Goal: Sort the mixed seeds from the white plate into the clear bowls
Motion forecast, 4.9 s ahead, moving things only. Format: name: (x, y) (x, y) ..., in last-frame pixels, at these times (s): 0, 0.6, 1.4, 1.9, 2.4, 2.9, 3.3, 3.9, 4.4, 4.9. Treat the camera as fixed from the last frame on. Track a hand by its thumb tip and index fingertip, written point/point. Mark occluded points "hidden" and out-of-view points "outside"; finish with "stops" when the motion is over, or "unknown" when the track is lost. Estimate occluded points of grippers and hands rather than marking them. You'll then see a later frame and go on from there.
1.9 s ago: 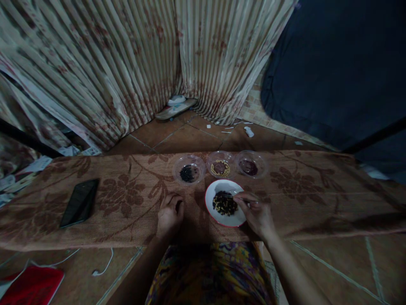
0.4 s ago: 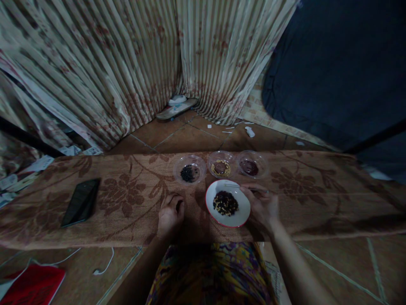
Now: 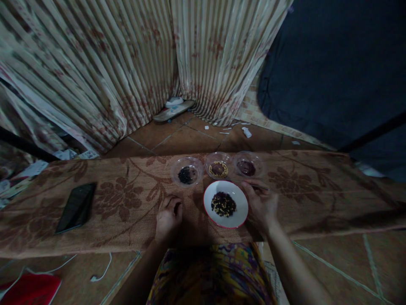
metal tweezers: (250, 186) (244, 199) (262, 195) (265, 185) (236, 218) (230, 222) (233, 216) (228, 216) (239, 210) (245, 207)
right hand: (244, 183)/(243, 183) (242, 201)/(240, 201) (252, 192)/(251, 192) (259, 183)/(258, 185) (235, 215)/(230, 215) (229, 223)/(223, 221) (230, 215)/(225, 213) (229, 218)/(224, 215) (235, 213)/(231, 210) (240, 206)/(238, 205)

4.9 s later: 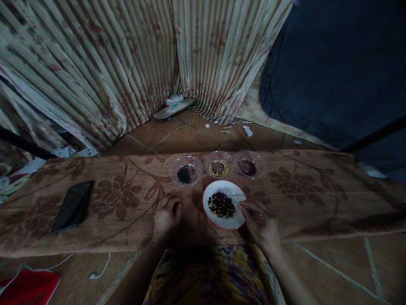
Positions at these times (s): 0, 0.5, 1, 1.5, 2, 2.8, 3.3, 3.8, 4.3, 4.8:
metal tweezers: (246, 208) (244, 207) (244, 209) (277, 171) (246, 205) (241, 205) (253, 174) (246, 190) (239, 205) (237, 205)
right hand: (241, 206)/(239, 206) (240, 206)/(237, 206) (240, 206)/(236, 206) (274, 170)/(270, 171) (241, 204)/(238, 206) (237, 204)/(234, 205) (246, 178)/(244, 179) unknown

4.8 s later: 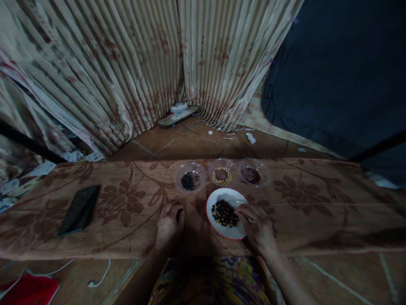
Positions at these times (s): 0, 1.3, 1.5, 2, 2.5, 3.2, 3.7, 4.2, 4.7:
metal tweezers: (241, 214) (259, 218) (258, 219) (258, 219) (279, 209) (266, 218) (256, 224) stops
right hand: (237, 212)/(234, 212) (256, 218)/(252, 218) (254, 219)/(251, 219) (254, 219)/(250, 218) (270, 205)/(267, 206) unknown

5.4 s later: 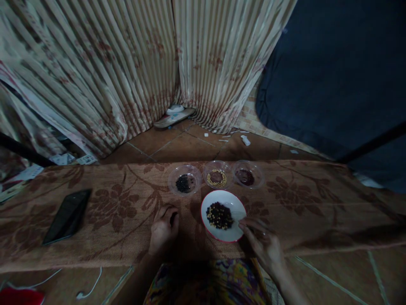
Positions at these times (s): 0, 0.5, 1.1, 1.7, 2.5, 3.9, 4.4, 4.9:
metal tweezers: (247, 226) (248, 227) (247, 229) (214, 181) (250, 224) (247, 224) (245, 224) (249, 226)
right hand: (242, 226)/(239, 226) (242, 227)/(239, 226) (242, 228)/(239, 228) (211, 184)/(210, 183) (244, 224)/(244, 223) (240, 224)/(239, 224) stops

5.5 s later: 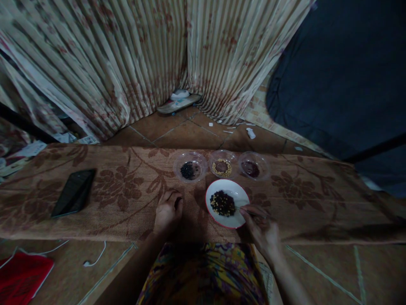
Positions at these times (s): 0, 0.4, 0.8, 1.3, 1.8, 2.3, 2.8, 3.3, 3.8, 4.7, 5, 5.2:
metal tweezers: (248, 211) (248, 212) (249, 193) (248, 181) (253, 207) (252, 207) (266, 199) (282, 190) (254, 211) (250, 208) (258, 194) (259, 177)
right hand: (243, 211)/(241, 212) (242, 210)/(240, 212) (243, 192)/(241, 193) (239, 179)/(237, 180) (249, 206)/(246, 206) (248, 208)/(245, 207) unknown

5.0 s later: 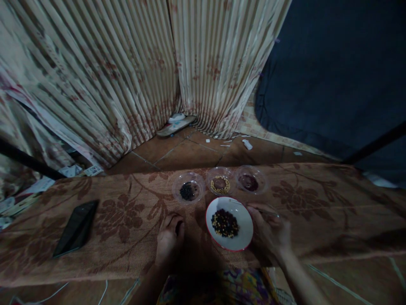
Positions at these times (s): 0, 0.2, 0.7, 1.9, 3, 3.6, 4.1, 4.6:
metal tweezers: (258, 210) (255, 192) (264, 233) (269, 225) (259, 232) (259, 233) (258, 233) (261, 215)
right hand: (250, 208)/(248, 207) (247, 191)/(244, 192) (257, 233)/(254, 230) (260, 224)/(258, 222) (254, 232)/(252, 231) (255, 233)/(252, 232) (253, 234)/(251, 232) (255, 207)/(255, 207)

